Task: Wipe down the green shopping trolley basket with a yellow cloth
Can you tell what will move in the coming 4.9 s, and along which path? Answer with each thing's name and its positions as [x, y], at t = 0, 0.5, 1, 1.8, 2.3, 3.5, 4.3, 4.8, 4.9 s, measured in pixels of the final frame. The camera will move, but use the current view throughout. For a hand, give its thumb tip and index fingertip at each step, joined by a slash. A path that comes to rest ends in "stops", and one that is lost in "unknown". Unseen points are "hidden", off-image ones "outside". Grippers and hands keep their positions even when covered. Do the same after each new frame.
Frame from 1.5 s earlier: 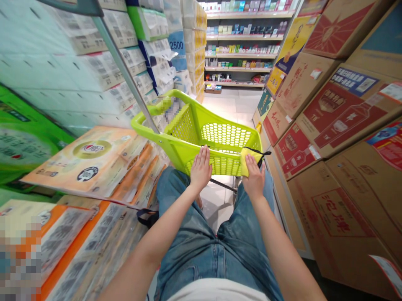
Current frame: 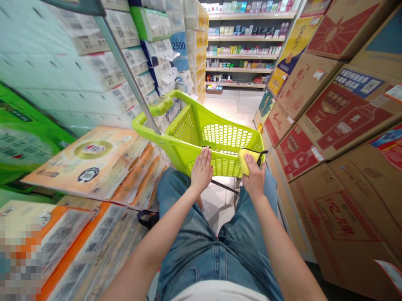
green shopping trolley: [207, 139] [208, 139] [207, 140] [209, 140] [210, 139] [216, 127] [213, 132] stops
yellow cloth with black trim: [247, 161] [217, 154] [262, 164] [262, 163] [239, 159] [224, 159] [214, 166] [206, 165] [202, 165]
left hand: [211, 167]/[211, 150] [210, 167]/[212, 151] [210, 167]/[211, 151] [215, 165]/[211, 150] [214, 165]/[211, 150] [220, 150]/[222, 143] [209, 154]/[207, 142] [202, 151]/[200, 139] [200, 151]/[198, 140]
right hand: [247, 173]/[244, 156] [217, 164]/[216, 148] [260, 175]/[260, 159] [259, 176]/[259, 158] [241, 170]/[235, 154] [225, 170]/[221, 156] [213, 178]/[212, 162] [203, 176]/[203, 160] [201, 176]/[200, 161]

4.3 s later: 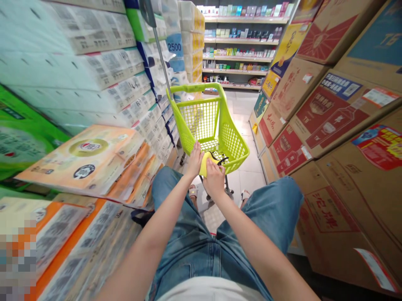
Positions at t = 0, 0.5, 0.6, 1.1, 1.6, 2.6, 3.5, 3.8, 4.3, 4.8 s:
yellow cloth with black trim: [209, 164] [201, 163] [197, 163] [234, 166] [209, 168] [240, 161] [237, 163] [213, 170] [227, 167] [244, 162]
left hand: [204, 152]/[202, 141] [197, 149]/[195, 138] [195, 150]/[194, 139] [205, 163]/[207, 153] [200, 180]/[204, 165] stops
right hand: [207, 175]/[207, 160] [198, 173]/[198, 158] [196, 173]/[195, 158] [237, 179]/[230, 164] [209, 180]/[204, 164] [245, 169]/[240, 158] [235, 171]/[233, 158] [212, 180]/[206, 166] [226, 178]/[223, 161] [245, 174]/[238, 159]

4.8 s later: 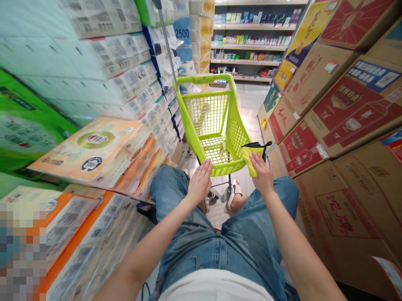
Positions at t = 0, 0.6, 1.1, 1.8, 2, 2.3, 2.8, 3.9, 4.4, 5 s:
yellow cloth with black trim: [253, 159] [239, 162] [218, 168] [220, 167] [227, 166] [253, 158] [242, 161] [233, 163] [249, 157] [244, 161]
right hand: [253, 172]/[247, 156] [242, 173]/[235, 159] [218, 180]/[213, 163] [221, 179]/[217, 162] [231, 177]/[224, 164] [250, 170]/[249, 154] [243, 173]/[237, 159] [229, 174]/[226, 156] [252, 169]/[246, 154] [246, 173]/[240, 158]

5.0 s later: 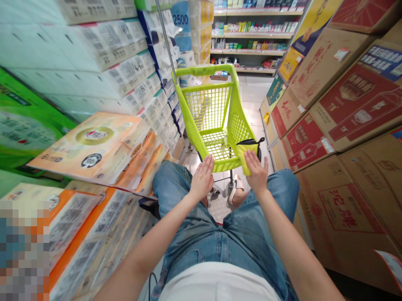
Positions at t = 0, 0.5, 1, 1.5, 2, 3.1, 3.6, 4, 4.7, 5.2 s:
yellow cloth with black trim: [247, 156] [219, 163] [248, 154] [251, 154] [221, 162] [255, 153] [238, 159] [221, 164] [221, 165] [249, 156]
right hand: [249, 168]/[243, 153] [222, 175]/[215, 158] [246, 167]/[244, 149] [252, 167]/[246, 151] [226, 173]/[217, 158] [254, 166]/[252, 149] [243, 172]/[236, 156] [225, 174]/[220, 159] [223, 177]/[216, 162] [244, 170]/[243, 154]

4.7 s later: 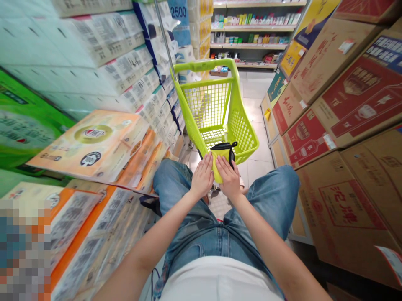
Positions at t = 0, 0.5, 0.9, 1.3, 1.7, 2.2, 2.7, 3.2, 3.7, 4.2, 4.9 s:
yellow cloth with black trim: [221, 162] [249, 154] [236, 158] [240, 153] [252, 150] [221, 160] [234, 157] [254, 151] [238, 156] [221, 160] [225, 159]
right hand: [223, 174]/[216, 160] [245, 168]/[243, 151] [243, 169]/[234, 155] [238, 167]/[235, 148] [255, 164]/[247, 148] [225, 173]/[217, 156] [233, 171]/[230, 152] [254, 165]/[250, 147] [243, 169]/[235, 153] [226, 173]/[217, 156] [230, 172]/[221, 156]

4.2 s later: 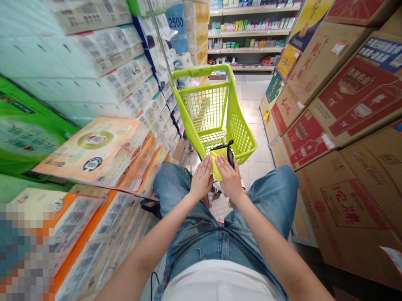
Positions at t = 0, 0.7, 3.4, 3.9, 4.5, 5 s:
yellow cloth with black trim: [219, 162] [223, 161] [250, 152] [250, 153] [251, 150] [240, 156]
right hand: [225, 175]/[216, 159] [229, 174]/[220, 158] [251, 165]/[249, 151] [250, 164]/[248, 150] [258, 164]/[249, 147] [244, 168]/[236, 153]

